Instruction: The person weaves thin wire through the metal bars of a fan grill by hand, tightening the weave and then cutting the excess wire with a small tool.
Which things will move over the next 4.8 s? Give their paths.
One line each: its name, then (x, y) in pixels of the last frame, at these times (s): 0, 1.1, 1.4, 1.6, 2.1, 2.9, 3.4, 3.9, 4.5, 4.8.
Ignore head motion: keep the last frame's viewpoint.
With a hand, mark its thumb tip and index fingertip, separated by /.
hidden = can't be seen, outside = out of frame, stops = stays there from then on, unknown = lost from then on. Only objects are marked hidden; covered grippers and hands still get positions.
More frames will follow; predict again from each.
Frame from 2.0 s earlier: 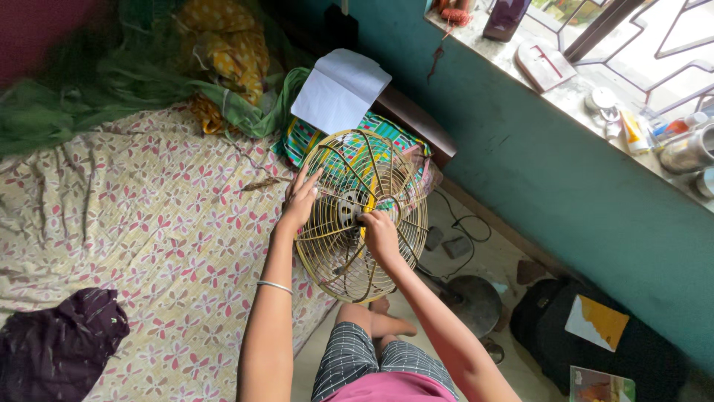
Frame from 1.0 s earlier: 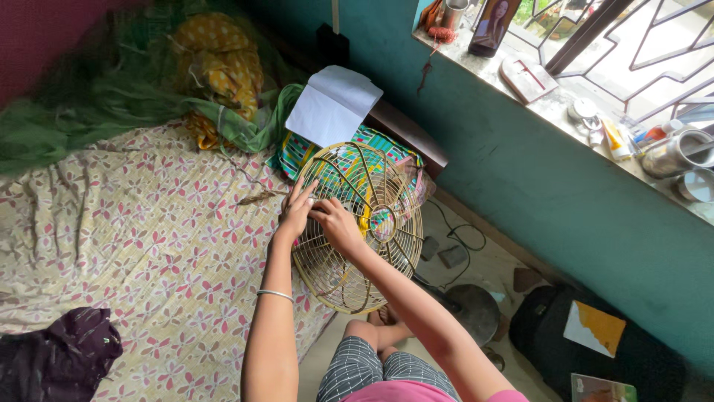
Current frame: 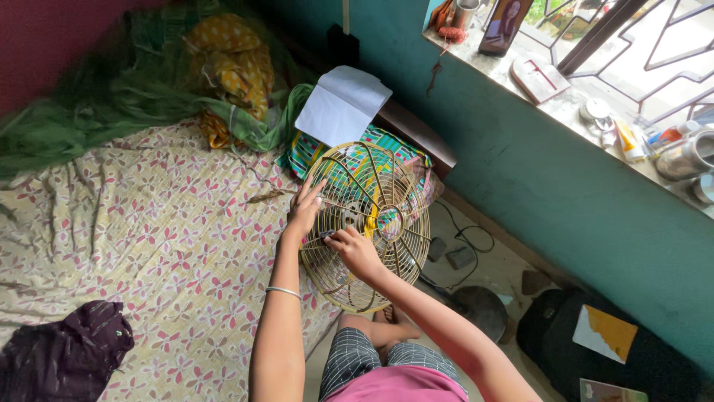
small black cloth: (331, 237) (339, 209) (369, 218) (374, 222) (378, 225) (342, 241) (313, 203) (309, 244) (306, 227) (319, 211)
left hand: (318, 199)/(324, 181) (319, 197)/(325, 179) (321, 196)/(327, 179) (321, 199)/(328, 181) (325, 201)/(329, 183) (315, 204)/(318, 186) (311, 229)/(311, 206) (308, 228)/(308, 207) stops
right hand: (340, 247)/(325, 239) (349, 218)/(335, 207) (380, 228)/(368, 215) (383, 229)/(373, 219) (374, 236)/(380, 229) (339, 253)/(339, 251) (311, 214)/(311, 207) (307, 258)/(310, 247) (302, 237)/(305, 228) (321, 229)/(313, 211)

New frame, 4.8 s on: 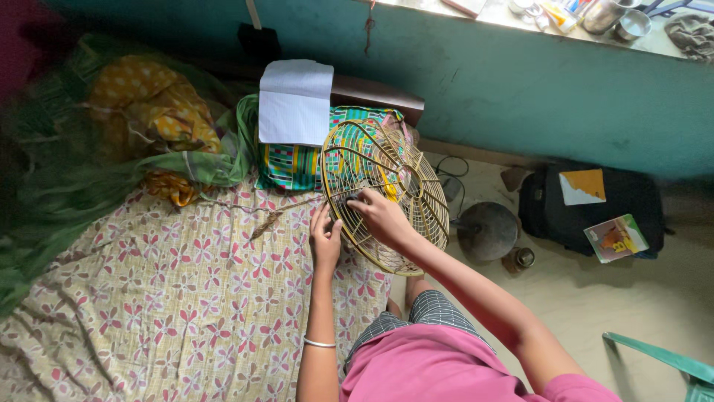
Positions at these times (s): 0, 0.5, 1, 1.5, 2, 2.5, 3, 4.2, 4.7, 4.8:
small black cloth: (356, 200) (377, 226) (373, 201) (369, 196) (384, 213) (420, 209) (417, 210) (416, 246) (437, 219) (433, 213)
left hand: (340, 220)/(328, 205) (340, 219)/(329, 204) (340, 219)/(324, 201) (372, 227)/(344, 197) (364, 236)/(335, 207) (420, 216)/(398, 206) (409, 217)/(396, 209) (400, 242)/(391, 228) (401, 234)/(395, 224) (398, 230)/(392, 222)
right hand: (368, 214)/(350, 203) (389, 238)/(372, 226) (386, 218)/(369, 203) (381, 208)/(365, 196) (405, 224)/(384, 213) (427, 201)/(412, 205) (433, 203)/(418, 199) (418, 248)/(408, 238) (436, 209)/(430, 211) (430, 215)/(425, 211)

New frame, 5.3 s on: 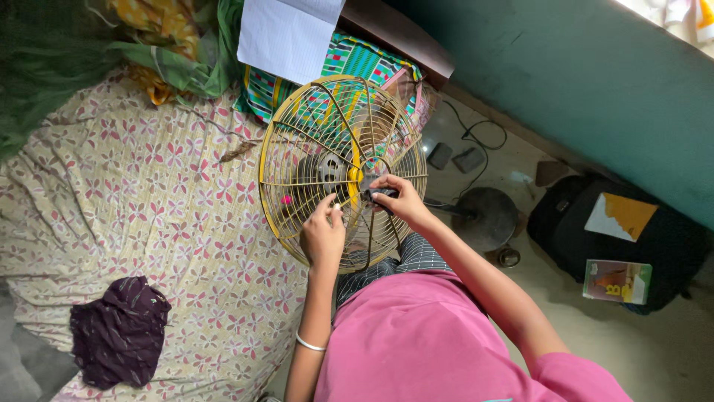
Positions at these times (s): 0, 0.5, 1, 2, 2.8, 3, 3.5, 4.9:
small black cloth: (382, 194) (362, 207) (329, 211) (305, 202) (307, 200) (304, 203) (297, 200) (300, 168)
left hand: (334, 206)/(332, 195) (272, 219)/(267, 210) (274, 210)/(278, 204) (299, 203)/(302, 195) (294, 202)/(296, 194) (289, 201)/(288, 203) (282, 211)/(281, 197) (279, 152)/(275, 156)
right hand: (373, 196)/(372, 188) (356, 211)/(352, 207) (319, 215)/(314, 207) (297, 206)/(303, 199) (300, 207)/(302, 195) (304, 208)/(299, 195) (304, 202)/(302, 186) (309, 155)/(320, 153)

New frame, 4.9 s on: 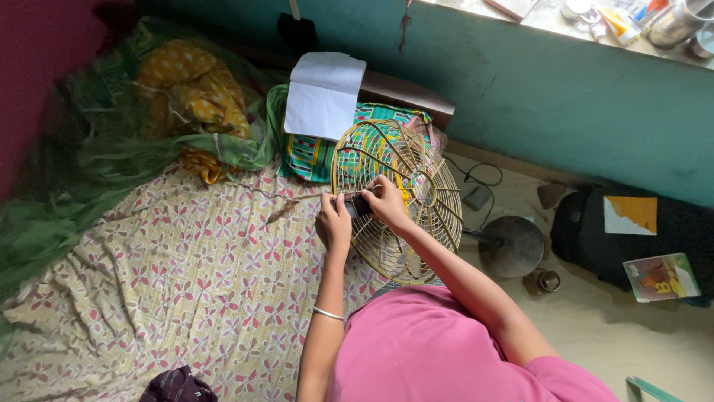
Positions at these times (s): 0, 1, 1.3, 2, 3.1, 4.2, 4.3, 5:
left hand: (340, 194)/(336, 200) (344, 194)/(340, 198) (341, 196)/(338, 199) (345, 198)/(341, 201) (345, 199)/(343, 200) (351, 199)/(347, 200) stops

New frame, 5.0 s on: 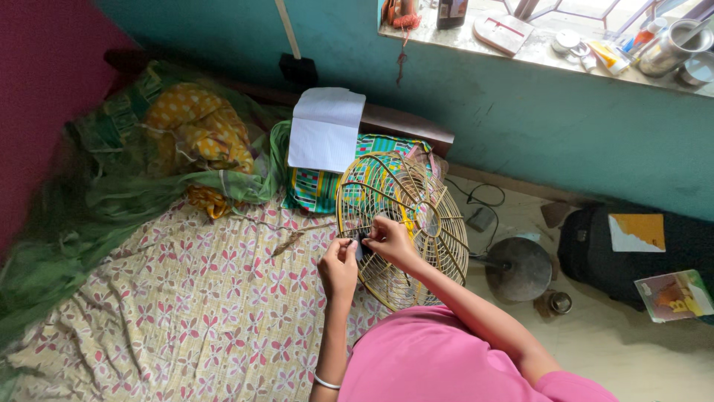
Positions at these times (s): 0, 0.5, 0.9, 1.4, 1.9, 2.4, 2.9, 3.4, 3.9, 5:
small black cloth: (361, 245) (364, 249) (366, 254) (364, 258) (369, 261) stops
left hand: (354, 242)/(350, 243) (356, 243)/(353, 245) (359, 246)/(356, 246) (357, 253)/(354, 254) (361, 256)/(358, 258) (362, 257)/(360, 259) (364, 260)/(361, 261) (361, 271)/(359, 273) (364, 262)/(361, 265) (364, 261)/(362, 263)
right hand: (364, 242)/(377, 236) (366, 245)/(377, 239) (368, 247)/(380, 244) (369, 252)/(380, 248) (372, 256)/(382, 250) (376, 258)/(390, 253) (378, 266)/(391, 260) (374, 266)/(383, 257) (376, 265)/(385, 258) (375, 268)/(385, 263)

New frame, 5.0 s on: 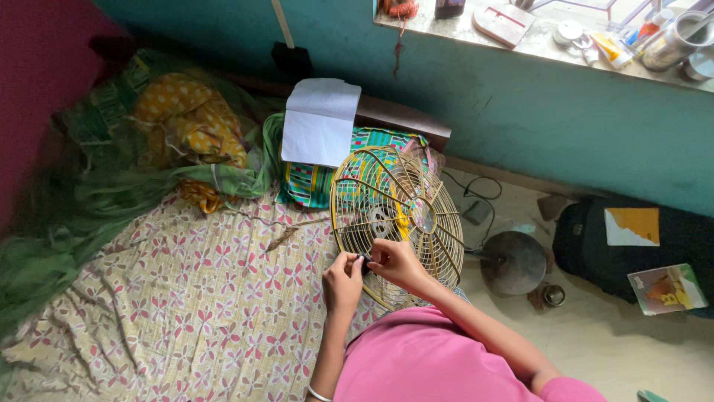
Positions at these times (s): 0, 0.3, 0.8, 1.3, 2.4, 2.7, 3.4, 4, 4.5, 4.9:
small black cloth: (365, 264) (367, 266) (366, 265) (364, 262) (360, 260) (362, 258) (359, 253) (353, 245) stops
left hand: (359, 258)/(357, 260) (361, 258)/(358, 260) (359, 253)/(356, 256) (356, 254)/(353, 257) (354, 250)/(352, 252) (353, 250)/(351, 252) (349, 244)/(348, 245) (345, 237)/(343, 238) (343, 235)/(342, 237) (340, 232)/(337, 233)
right hand: (370, 265)/(380, 260) (372, 263)/(379, 257) (370, 267)/(384, 264) (369, 263)/(380, 259) (364, 259)/(377, 256) (366, 255)/(373, 250) (364, 249)/(374, 247) (356, 244)/(368, 242) (353, 244)/(365, 243) (354, 239)/(363, 237)

